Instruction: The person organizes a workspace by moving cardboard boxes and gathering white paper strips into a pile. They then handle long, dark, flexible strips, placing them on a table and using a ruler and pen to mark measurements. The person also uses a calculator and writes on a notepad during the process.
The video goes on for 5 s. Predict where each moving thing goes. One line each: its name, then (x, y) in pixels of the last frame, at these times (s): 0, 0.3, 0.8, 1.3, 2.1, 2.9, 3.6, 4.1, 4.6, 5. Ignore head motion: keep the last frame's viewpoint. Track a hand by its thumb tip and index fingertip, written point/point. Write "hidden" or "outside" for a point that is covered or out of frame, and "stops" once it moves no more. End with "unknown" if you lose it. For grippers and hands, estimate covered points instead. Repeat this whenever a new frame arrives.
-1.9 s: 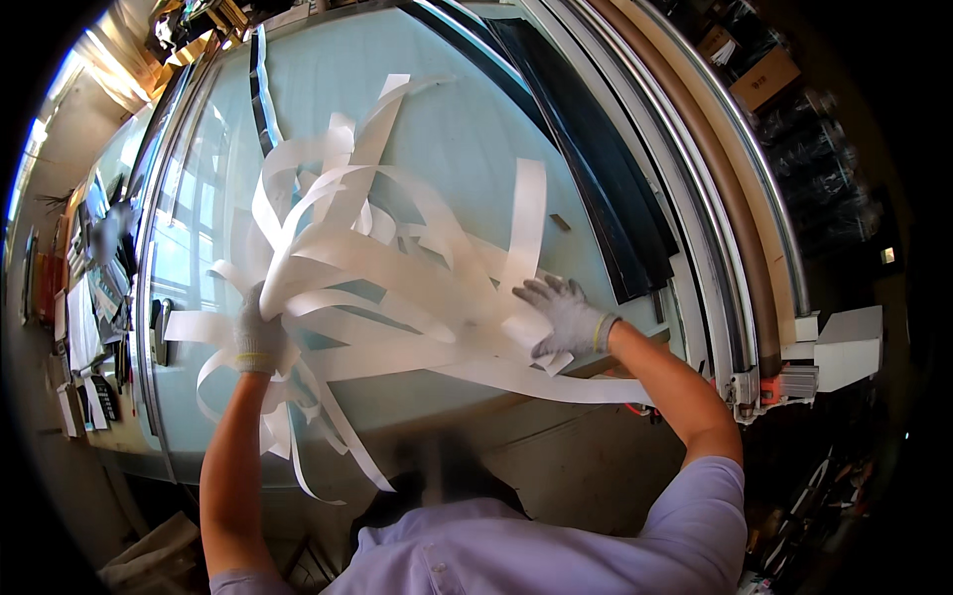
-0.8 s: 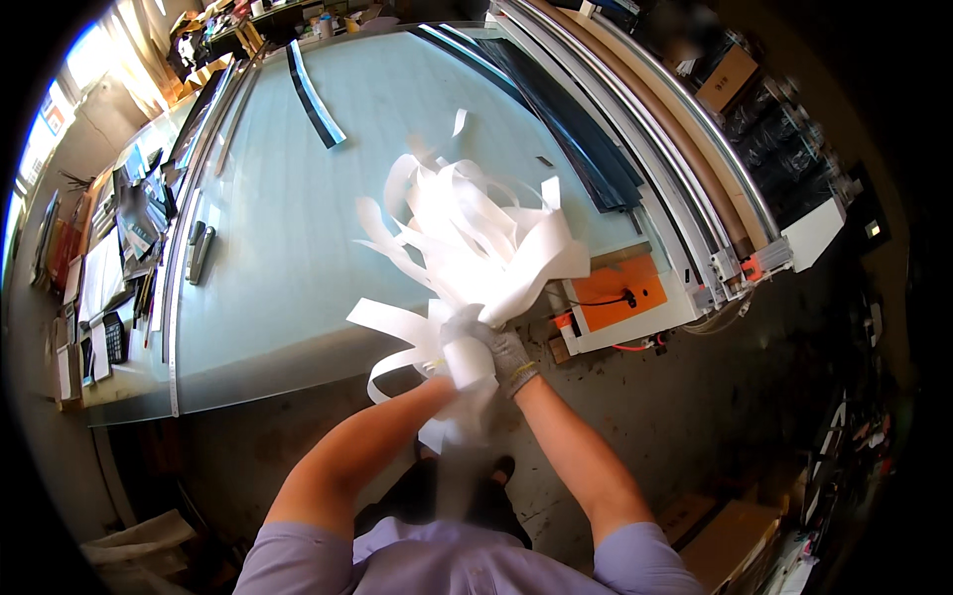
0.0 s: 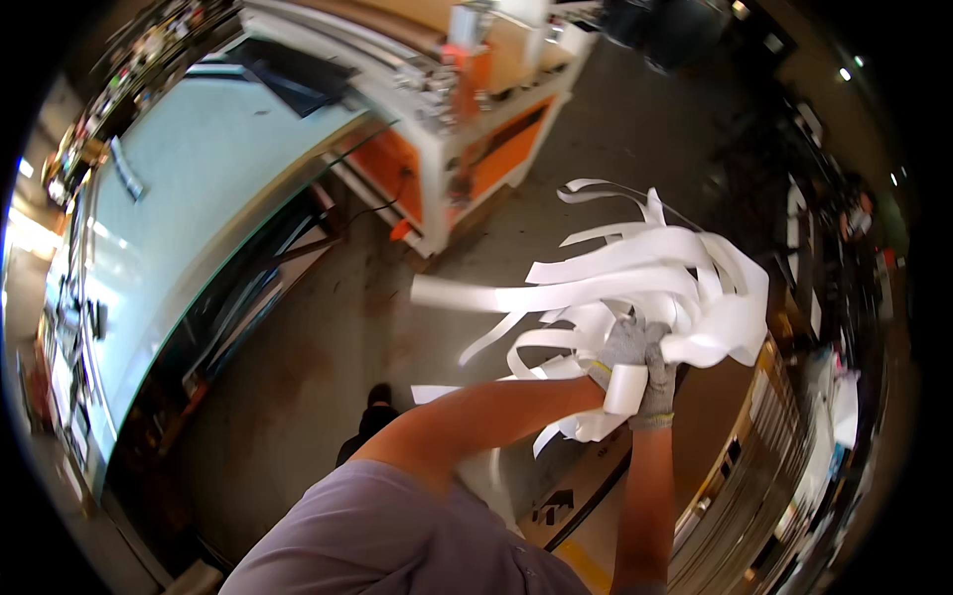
bundle of white paper strips: (640, 305) (723, 260) (750, 153) (688, 62) outside outside outside outside outside outside
left hand: (658, 351)/(656, 333) (734, 298)/(733, 288) (755, 169)/(752, 166) (698, 66)/(694, 65) outside outside outside outside outside outside
right hand: (651, 349)/(656, 326) (735, 270)/(733, 265) (757, 144)/(758, 142) (696, 57)/(697, 57) outside outside outside outside outside outside

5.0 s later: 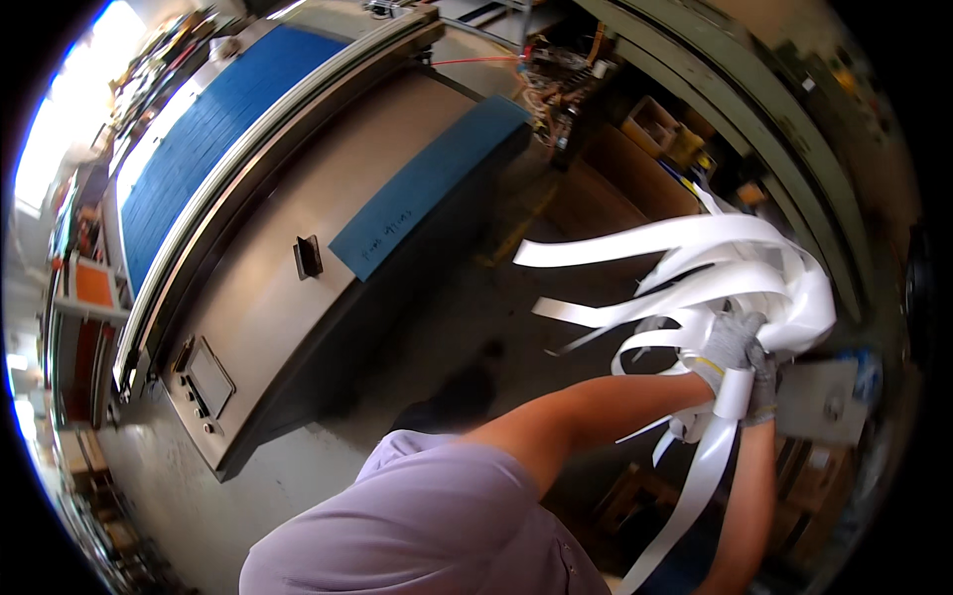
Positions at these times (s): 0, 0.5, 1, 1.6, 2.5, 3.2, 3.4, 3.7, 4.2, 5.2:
bundle of white paper strips: (722, 305) (708, 142) (697, 119) (627, 180) (612, 194) (612, 185) (616, 187) stops
long wide white paper sheet: (747, 232) (747, 232) (747, 232) (747, 232) (747, 232) (747, 232) (747, 232) (747, 232) (747, 232) (695, 198)
left hand: (758, 352)/(760, 323) (753, 166)/(745, 145) (736, 142)/(724, 126) (644, 185)/(646, 192) (557, 190)/(565, 199) (628, 184)/(617, 180) (636, 202)/(622, 200) (572, 160)/(553, 166) (581, 141)/(580, 144) (647, 223)/(639, 224)
right hand: (754, 344)/(752, 325) (750, 160)/(744, 157) (726, 149)/(726, 137) (641, 182)/(642, 167) (704, 238)/(685, 247) (657, 199)/(661, 200) (661, 199)/(664, 206) (672, 202)/(672, 209) (603, 146)/(602, 155) (744, 276)/(761, 286)

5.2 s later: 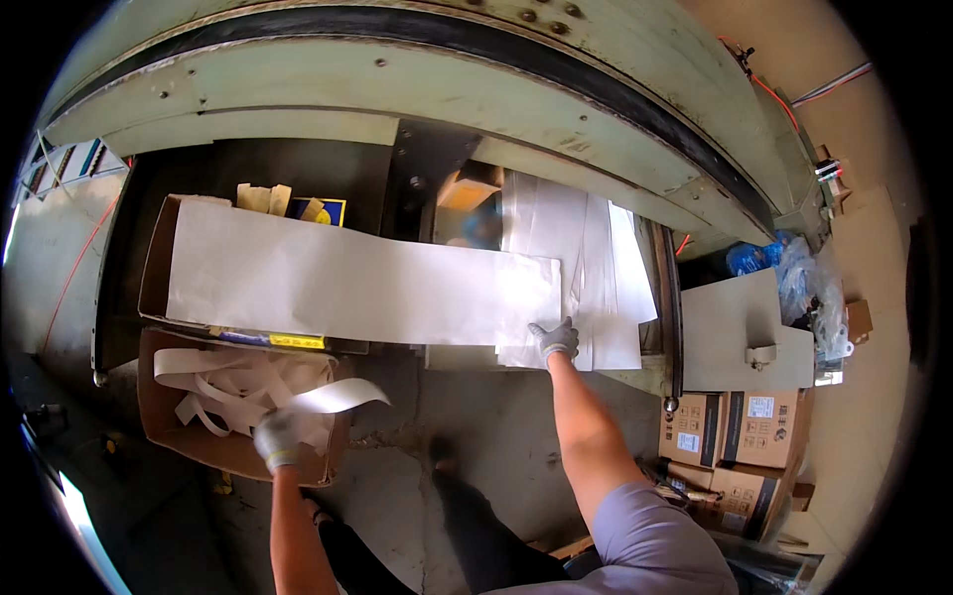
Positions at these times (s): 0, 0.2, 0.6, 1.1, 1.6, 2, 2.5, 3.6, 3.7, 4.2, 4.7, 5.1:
long wide white paper sheet: (357, 286) (381, 280) (482, 328) (604, 391) (554, 298) (554, 298) hidden hidden hidden hidden hidden hidden
left hand: (292, 416)/(286, 417) (254, 427)/(232, 422) (440, 417)/(415, 403) (442, 499)/(426, 491) (410, 508)/(394, 497) outside outside unknown
right hand: (530, 330)/(571, 319) (546, 329)/(567, 320) (621, 400)/(617, 395) (613, 538)/(613, 530) (571, 364)/(564, 369) (417, 484)/(420, 483) (110, 514)/(123, 512) unknown

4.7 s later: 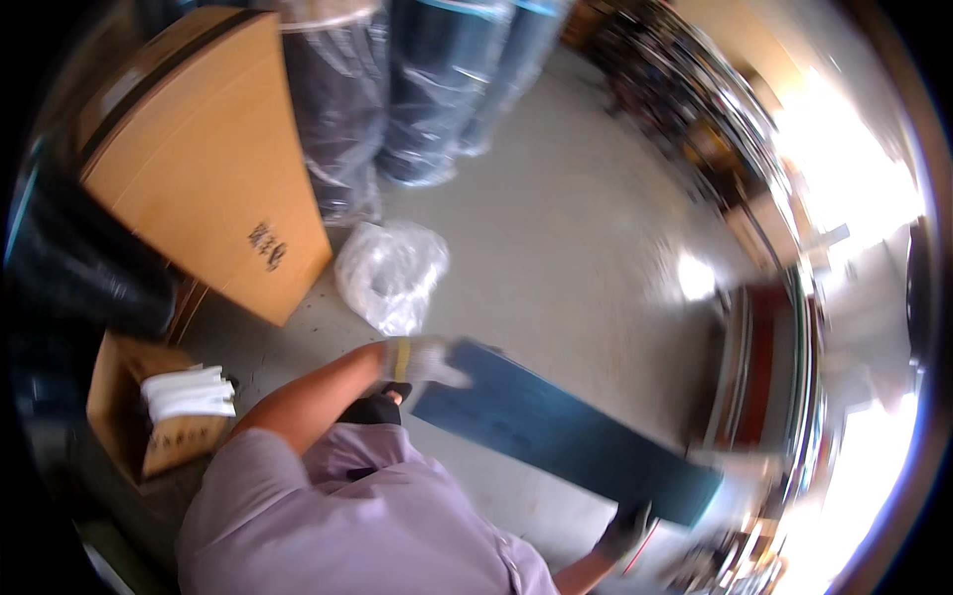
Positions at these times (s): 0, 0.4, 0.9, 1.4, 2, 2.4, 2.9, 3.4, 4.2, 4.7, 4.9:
wide blue flexible strip with handwriting: (563, 431) (684, 341) (727, 242) (766, 244) (756, 190) (773, 222) (782, 235) (808, 279) (825, 329) (818, 341) (819, 344)
left hand: (458, 385)/(471, 365) (676, 271)/(687, 266) (700, 192)/(704, 188) (747, 200)/(746, 205) (737, 174)/(735, 170) (759, 207)/(758, 206) (770, 219)/(770, 218) (799, 265)/(799, 265) (817, 318)/(817, 317) (810, 336)/(810, 335) (813, 338)/(815, 336)
right hand: (644, 509)/(650, 498) (711, 440)/(712, 432) (740, 287)/(737, 289) (773, 286)/(776, 290) (766, 234)/(761, 236) (777, 263)/(774, 264) (796, 261)/(793, 263) (795, 310)/(793, 311) (806, 345)/(804, 345) stops

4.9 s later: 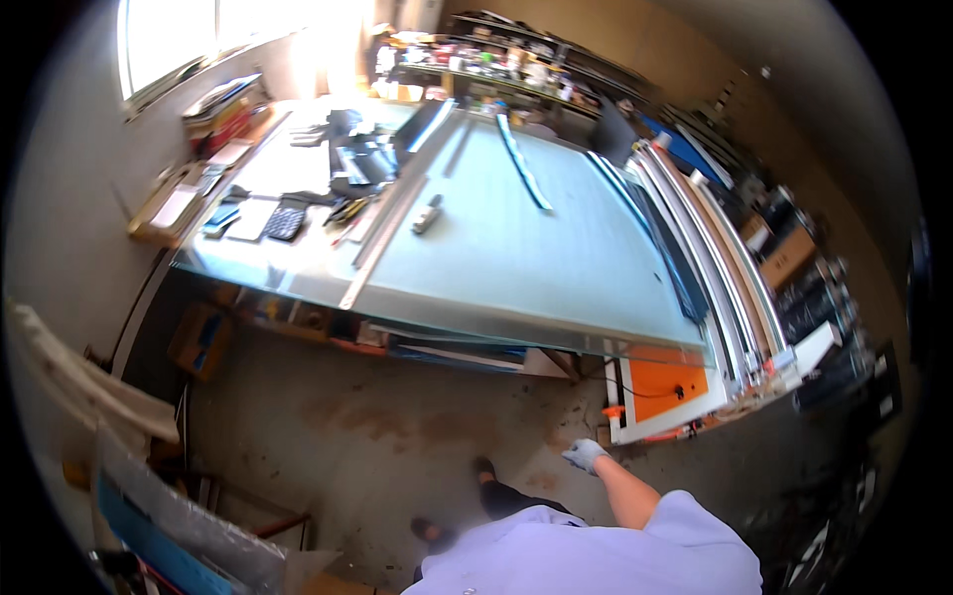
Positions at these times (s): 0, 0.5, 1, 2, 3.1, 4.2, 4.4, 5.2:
steel ruler: (378, 245) (378, 245) (378, 245) (378, 245) (387, 223) stops
left hand: (226, 573)/(208, 581) (344, 393)/(321, 382) (424, 301)/(417, 313) (430, 307)/(420, 312) (414, 207)/(415, 203) outside outside outside
right hand: (565, 456)/(573, 459) (542, 357)/(543, 360) (569, 342)/(571, 349) (558, 334)/(564, 341) (564, 335)/(570, 342) (568, 339)/(574, 337) (590, 374)/(593, 376) (603, 425)/(603, 427)

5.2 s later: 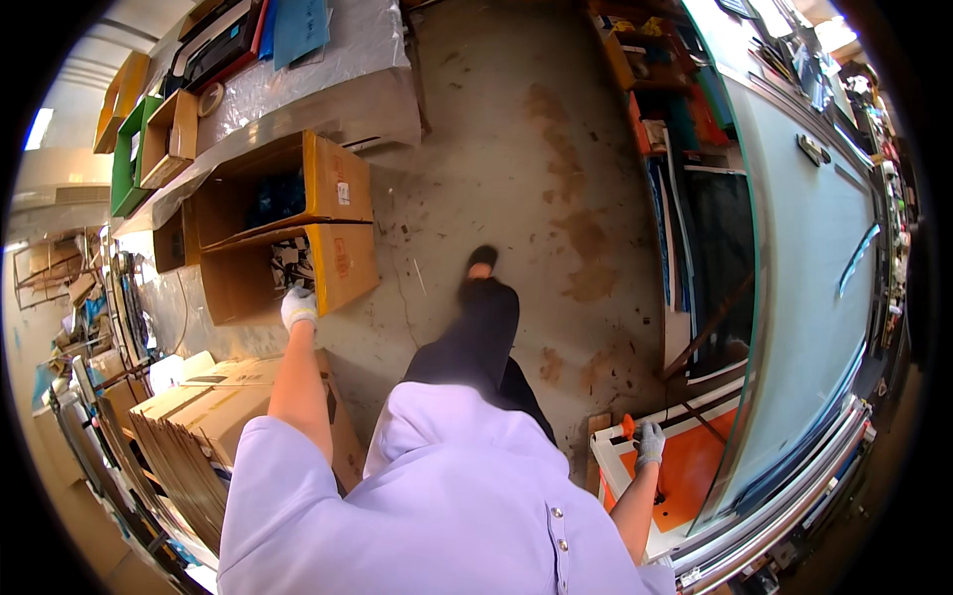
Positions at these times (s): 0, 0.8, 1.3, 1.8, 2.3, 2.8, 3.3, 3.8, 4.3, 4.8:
thin sliver of scrap: (418, 275) (418, 275) (424, 279) (273, 291) hidden hidden hidden hidden hidden hidden
left hand: (312, 295)/(306, 292) (422, 299)/(417, 298) (428, 291)/(422, 293) (281, 281)/(279, 284) (265, 337)/(266, 316) (280, 378)/(285, 370) (539, 282)/(513, 300) (744, 308)/(761, 285) (748, 302)/(765, 279) (750, 315)/(771, 304)
right hand: (645, 421)/(642, 421) (616, 396)/(615, 401) (635, 365)/(636, 371) (604, 358)/(604, 363) (466, 336)/(470, 334) (393, 370)/(405, 363) (680, 404)/(674, 410) (717, 484)/(718, 490) (688, 485)/(700, 483) (674, 535)/(676, 539)

